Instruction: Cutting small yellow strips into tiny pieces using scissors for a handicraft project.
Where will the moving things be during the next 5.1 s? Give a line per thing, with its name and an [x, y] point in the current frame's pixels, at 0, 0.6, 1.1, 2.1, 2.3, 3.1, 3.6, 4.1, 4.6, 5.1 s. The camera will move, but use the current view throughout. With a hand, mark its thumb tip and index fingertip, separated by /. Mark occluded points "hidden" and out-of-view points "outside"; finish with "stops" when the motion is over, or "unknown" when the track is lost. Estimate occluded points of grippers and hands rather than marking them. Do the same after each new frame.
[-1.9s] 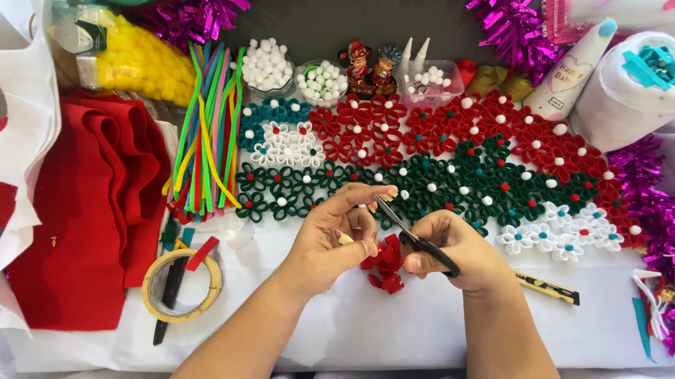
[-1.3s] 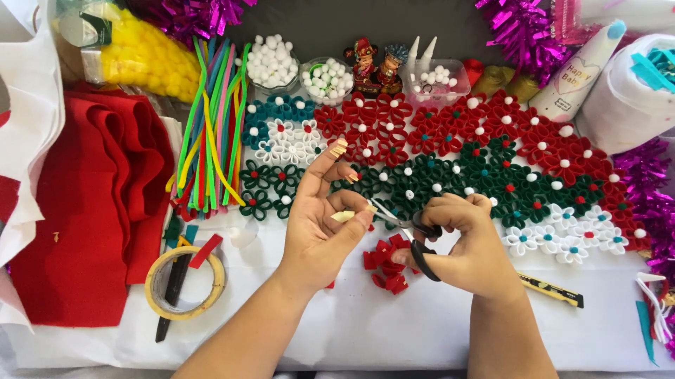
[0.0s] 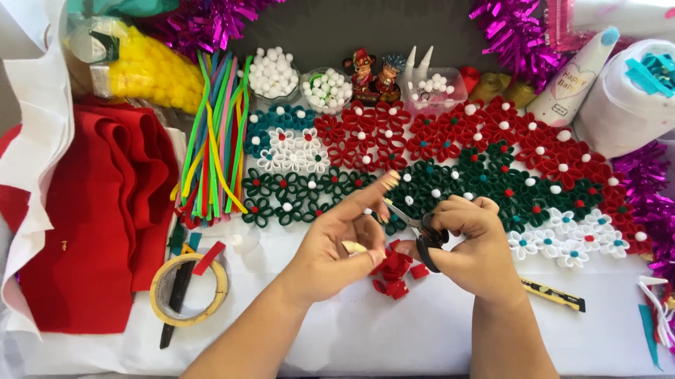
black-handled scissors: [417, 225] [419, 228] [424, 243] [412, 230] [411, 232] [412, 230] [410, 232] [412, 230] [413, 231] [421, 230]
pale yellow tape strip: [354, 247] [357, 250] [358, 251] [352, 216] [353, 216] [347, 223] [350, 223] [352, 223] [353, 222] [369, 253]
left hand: [382, 253]/[392, 180] [385, 259]/[403, 191] [382, 262]/[408, 202] [371, 217]/[336, 153] [373, 219]/[338, 154] [369, 218]/[330, 163] [372, 221]/[332, 164] [372, 222]/[332, 164] [374, 221]/[332, 165] [395, 262]/[393, 182]
right hand: [401, 251]/[446, 247] [397, 253]/[446, 249] [413, 275]/[444, 271] [401, 255]/[433, 252] [397, 263]/[443, 252] [402, 252]/[437, 252] [396, 255]/[433, 251] [402, 257]/[433, 250] [404, 253]/[446, 252] [407, 249]/[447, 251]

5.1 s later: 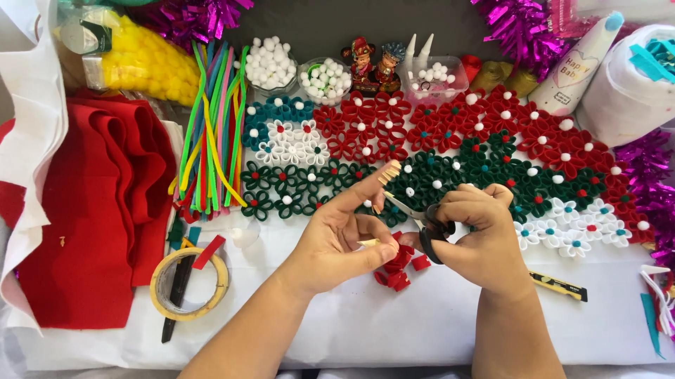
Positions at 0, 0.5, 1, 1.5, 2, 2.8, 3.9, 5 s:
black-handled scissors: [421, 219] [421, 227] [424, 242] [446, 212] [424, 217] [429, 220] [457, 196] [438, 237]
pale yellow tape strip: [368, 242] [372, 245] [365, 236] [365, 203] [382, 221] [385, 218] [401, 212] [386, 232]
left hand: [395, 251]/[393, 171] [399, 258]/[403, 192] [388, 242]/[389, 164] [369, 209]/[334, 136] [385, 228]/[365, 151] [387, 220]/[359, 153] [380, 217]/[347, 152] [372, 232]/[365, 159]
right hand: [407, 238]/[448, 240] [402, 253]/[450, 248] [409, 272]/[448, 258] [415, 213]/[423, 204] [406, 222]/[408, 219] [407, 228]/[412, 222] [418, 220]/[424, 215] [398, 240]/[410, 234]

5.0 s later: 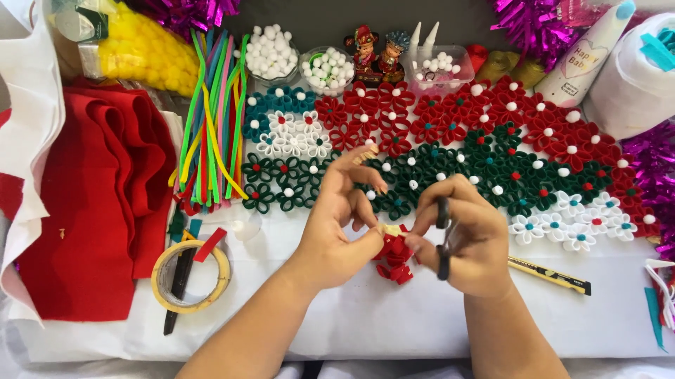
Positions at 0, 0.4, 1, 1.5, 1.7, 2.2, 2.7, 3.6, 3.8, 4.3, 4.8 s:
black-handled scissors: [446, 236] [457, 189] [456, 187] [456, 187] [472, 201] [468, 254] [472, 216] [430, 226] [445, 205] [441, 207] [431, 214]
pale yellow tape strip: [392, 230] [402, 222] [405, 226] [403, 227] [407, 223] [404, 224] [403, 219] [395, 224] [403, 219] [399, 222] [404, 229]
left hand: [378, 230]/[372, 155] [380, 237]/[345, 186] [382, 240]/[344, 216] [385, 244]/[333, 231] [379, 235]/[311, 186] [385, 217]/[339, 147] [390, 221]/[334, 152] [384, 229]/[356, 154] [387, 227]/[345, 150] [397, 232]/[387, 215] [392, 234]/[383, 207]
right hand: [404, 238]/[417, 233] [422, 223]/[423, 224] [423, 219]/[433, 228] [422, 219]/[434, 230] [424, 222]/[432, 225] [420, 233]/[426, 229] [422, 225]/[419, 223] [399, 231]/[406, 230] [406, 225]/[415, 226] [406, 227]/[414, 232] [400, 231]/[407, 235]

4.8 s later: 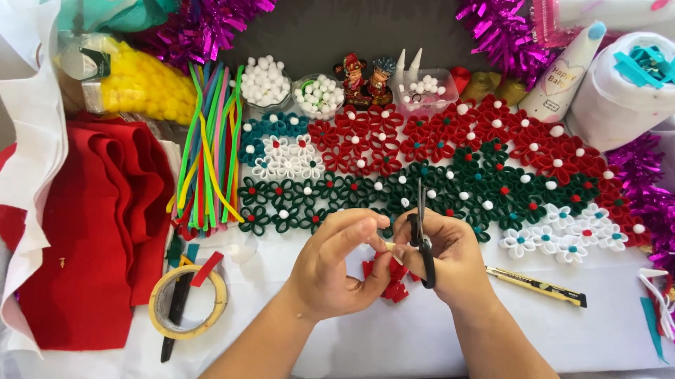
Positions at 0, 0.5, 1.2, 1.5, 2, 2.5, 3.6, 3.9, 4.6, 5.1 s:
black-handled scissors: [421, 231] [422, 227] [443, 223] [442, 240] [421, 247] [409, 249] [458, 218] [509, 250] [466, 236] [468, 230]
pale yellow tape strip: [394, 246] [396, 260] [397, 255] [395, 241] [392, 243] [386, 239] [393, 227] [416, 270] [393, 261] [393, 243]
left hand: [383, 251]/[371, 227] [384, 266]/[354, 213] [377, 281]/[327, 216] [391, 254]/[348, 180] [381, 239]/[347, 173] [373, 233]/[342, 175] [378, 241]/[324, 172] [402, 278]/[341, 166] [397, 265]/[350, 169] [394, 252]/[359, 173]
right hand: [392, 248]/[399, 251] [395, 259]/[400, 259] [412, 257]/[419, 259] [407, 249]/[411, 249] [401, 257]/[409, 256] [400, 258]/[407, 256] [417, 244]/[407, 229] [427, 236]/[489, 211] [405, 251]/[448, 217] [403, 243]/[452, 217]

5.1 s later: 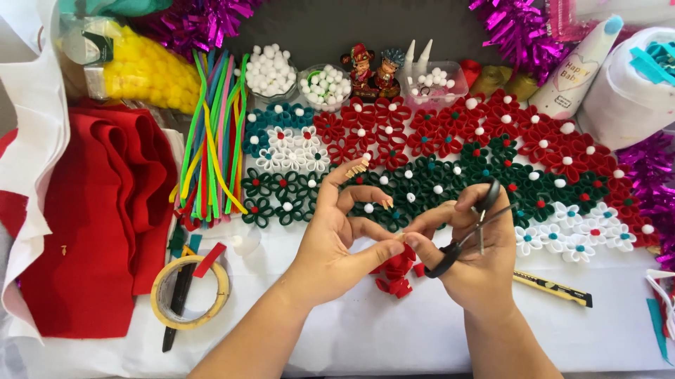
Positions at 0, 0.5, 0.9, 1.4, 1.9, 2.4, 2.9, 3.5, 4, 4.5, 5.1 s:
black-handled scissors: [477, 226] [413, 240] [419, 243] [416, 243] [426, 246] [427, 248] [427, 251] [433, 261] [435, 272] [419, 236] [414, 236]
pale yellow tape strip: [399, 238] [346, 237] [344, 238] [344, 235] [363, 280] [363, 290] [362, 289] [364, 288] [350, 255] [338, 237] [340, 239]
left hand: [400, 247]/[366, 166] [376, 229]/[338, 165] [375, 230]/[337, 166] [376, 228]/[337, 165] [391, 297]/[395, 184] [395, 312]/[415, 201] [396, 308]/[416, 200] [398, 312]/[423, 220] [391, 259]/[380, 165] [373, 222]/[333, 153] [375, 225]/[337, 158]
right hand: [409, 238]/[460, 213] [391, 281]/[431, 259] [403, 281]/[448, 260] [400, 282]/[451, 261] [400, 279]/[447, 268] [403, 281]/[457, 266] [406, 288]/[456, 271] [438, 296]/[454, 286] [438, 315]/[441, 295] [402, 276]/[451, 252] [399, 273]/[452, 248]

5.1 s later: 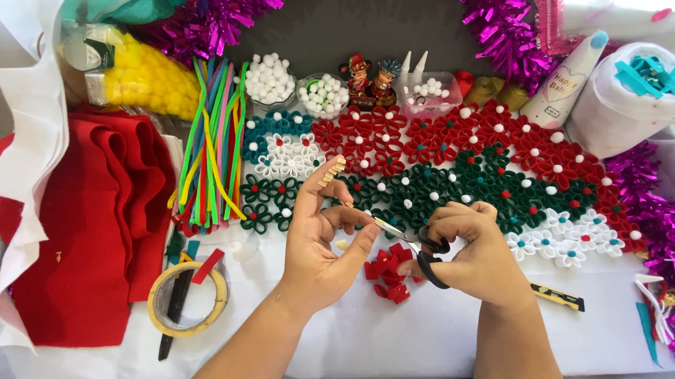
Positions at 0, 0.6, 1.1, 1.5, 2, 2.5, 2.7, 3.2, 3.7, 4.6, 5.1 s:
black-handled scissors: [413, 241] [414, 238] [413, 238] [413, 236] [425, 236] [416, 238] [415, 239] [419, 272] [423, 242] [416, 238] [417, 240]
pale yellow tape strip: [342, 244] [342, 242] [344, 242] [343, 239] [352, 260] [358, 278] [357, 279] [357, 282] [358, 231] [345, 239] [347, 242]
left hand: [376, 231]/[339, 165] [375, 227]/[338, 167] [376, 227]/[341, 171] [375, 225]/[337, 169] [393, 266]/[376, 174] [403, 292]/[406, 196] [405, 294]/[409, 197] [400, 303]/[416, 214] [374, 230]/[338, 162] [371, 228]/[328, 172] [376, 230]/[334, 175]
right hand: [399, 278]/[451, 253] [400, 275]/[451, 255] [399, 276]/[453, 257] [399, 269]/[454, 254] [404, 267]/[452, 258] [426, 263]/[445, 256] [424, 263]/[445, 254] [414, 306]/[437, 291] [402, 279]/[454, 259] [403, 267]/[445, 258] [406, 263]/[455, 259]

